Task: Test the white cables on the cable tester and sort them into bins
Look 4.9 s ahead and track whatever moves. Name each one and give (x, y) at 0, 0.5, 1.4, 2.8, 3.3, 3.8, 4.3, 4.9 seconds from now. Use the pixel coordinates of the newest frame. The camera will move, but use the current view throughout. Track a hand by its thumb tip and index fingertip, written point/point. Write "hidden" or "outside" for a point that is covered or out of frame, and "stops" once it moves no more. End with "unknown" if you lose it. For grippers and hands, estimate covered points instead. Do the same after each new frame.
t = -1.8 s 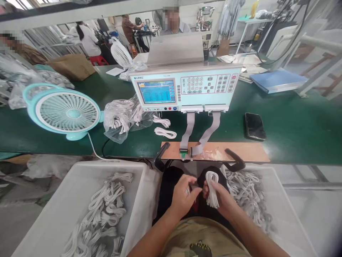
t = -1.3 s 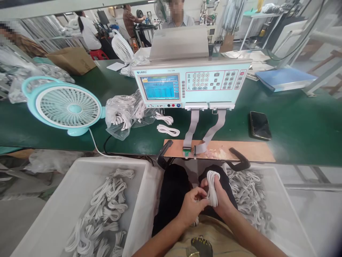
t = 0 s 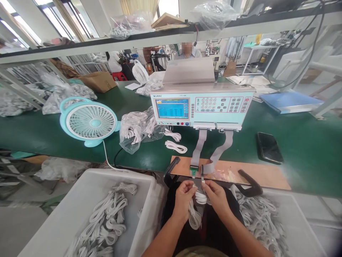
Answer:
coiled white cable: (194, 216) (187, 213) (193, 207) (206, 225) (219, 221) (206, 217) (204, 213) (207, 206)
left hand: (197, 188)/(194, 185) (196, 187)/(196, 189) (195, 180)/(198, 187) (198, 186)/(202, 194) (211, 208)/(212, 201) (209, 212)/(206, 208) (210, 212)/(208, 208) (203, 195)/(200, 196)
right hand: (202, 184)/(202, 189) (201, 183)/(202, 189) (200, 181)/(199, 183) (240, 222)/(241, 213) (215, 218)/(213, 220) (213, 215)/(210, 216) (213, 216)/(210, 218) (205, 195)/(205, 199)

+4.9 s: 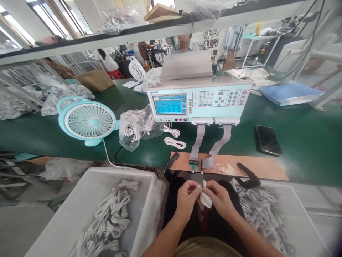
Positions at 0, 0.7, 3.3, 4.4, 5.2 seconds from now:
coiled white cable: (206, 198) (201, 191) (196, 186) hidden hidden
coiled white cable: hidden hidden (144, 193) (217, 207) (199, 192)
coiled white cable: hidden hidden (136, 216) (199, 231) (192, 214)
left hand: (202, 188)/(199, 189) (197, 181)/(196, 189) (137, 204)/(142, 189) (211, 208)/(215, 208) (201, 190)/(200, 190)
right hand: (204, 188)/(205, 192) (201, 175)/(200, 181) (198, 176)/(197, 177) (227, 212)/(218, 204) (204, 181)/(202, 185)

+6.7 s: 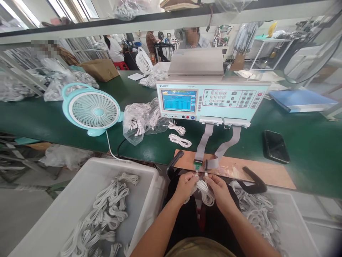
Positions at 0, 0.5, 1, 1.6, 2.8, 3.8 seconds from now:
coiled white cable: (187, 199) (191, 201) (193, 199) (198, 205) (208, 204) (205, 196)
left hand: (199, 177)/(196, 186) (200, 175)/(200, 182) (202, 173)/(199, 182) (200, 179)/(200, 185) (212, 208)/(212, 197) (205, 185)/(205, 187)
right hand: (205, 177)/(204, 180) (205, 178)/(203, 180) (205, 178)/(204, 180) (205, 180)/(205, 186) (217, 207)/(208, 200) (210, 182)/(210, 187)

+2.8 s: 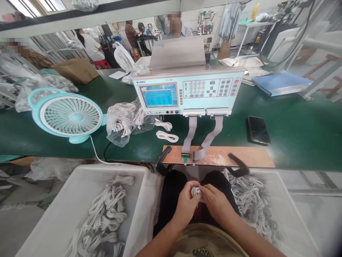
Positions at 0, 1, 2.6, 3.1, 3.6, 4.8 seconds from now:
coiled white cable: (196, 192) (193, 185) hidden hidden (186, 179) hidden
coiled white cable: hidden hidden hidden hidden (92, 230) (189, 204)
left hand: (200, 196)/(200, 185) (192, 176)/(192, 178) (132, 184)/(137, 181) (106, 209)/(103, 209) (84, 216)/(95, 216) (187, 197)/(186, 195)
right hand: (205, 193)/(196, 189) (197, 172)/(198, 176) unknown

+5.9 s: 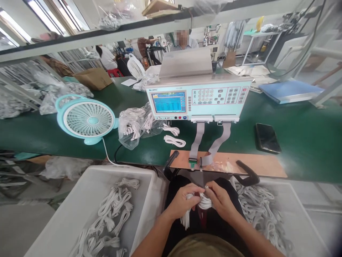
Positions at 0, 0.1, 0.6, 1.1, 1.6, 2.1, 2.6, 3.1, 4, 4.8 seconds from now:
coiled white cable: (205, 201) (205, 197) (200, 185) (202, 187) (201, 187) (201, 188) (199, 183) (199, 183) hidden hidden
coiled white cable: (185, 216) (187, 212) (187, 205) (184, 201) (189, 200) (193, 200) hidden hidden (206, 219) (202, 214)
left hand: (202, 197)/(204, 193) (202, 193)/(203, 190) (195, 176)/(195, 181) (193, 173)/(192, 182) (194, 171)/(194, 180) (193, 172)/(196, 178) (195, 168)/(195, 176) (195, 169)/(194, 177) (202, 196)/(203, 190) (204, 205)/(203, 199)
right hand: (207, 189)/(207, 194) (206, 182)/(206, 188) (200, 174)/(201, 179) (199, 172)/(199, 175) (199, 172)/(199, 176) (198, 172)/(199, 175) (197, 176)/(198, 174) (196, 178)/(199, 179) (205, 202)/(202, 209) (202, 203)/(202, 210)

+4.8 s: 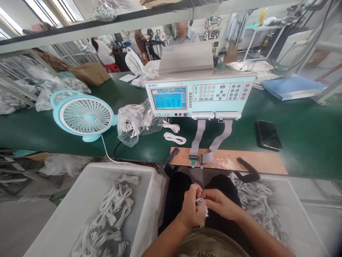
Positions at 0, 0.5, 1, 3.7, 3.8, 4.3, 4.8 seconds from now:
coiled white cable: (203, 211) (209, 202) (202, 184) hidden (198, 182) (199, 179) hidden
coiled white cable: hidden hidden hidden (106, 202) (117, 204) (204, 196) (215, 215)
coiled white cable: hidden hidden hidden (91, 235) (93, 233) (177, 199) (192, 228)
left hand: (205, 202)/(203, 197) (202, 186)/(202, 189) (197, 184)/(198, 177) (103, 203)/(104, 196) (107, 201)/(108, 189) (194, 183)/(196, 170) (208, 207)/(209, 204)
right hand: (203, 200)/(203, 207) (204, 187)/(208, 195) (202, 172)/(202, 177) unknown

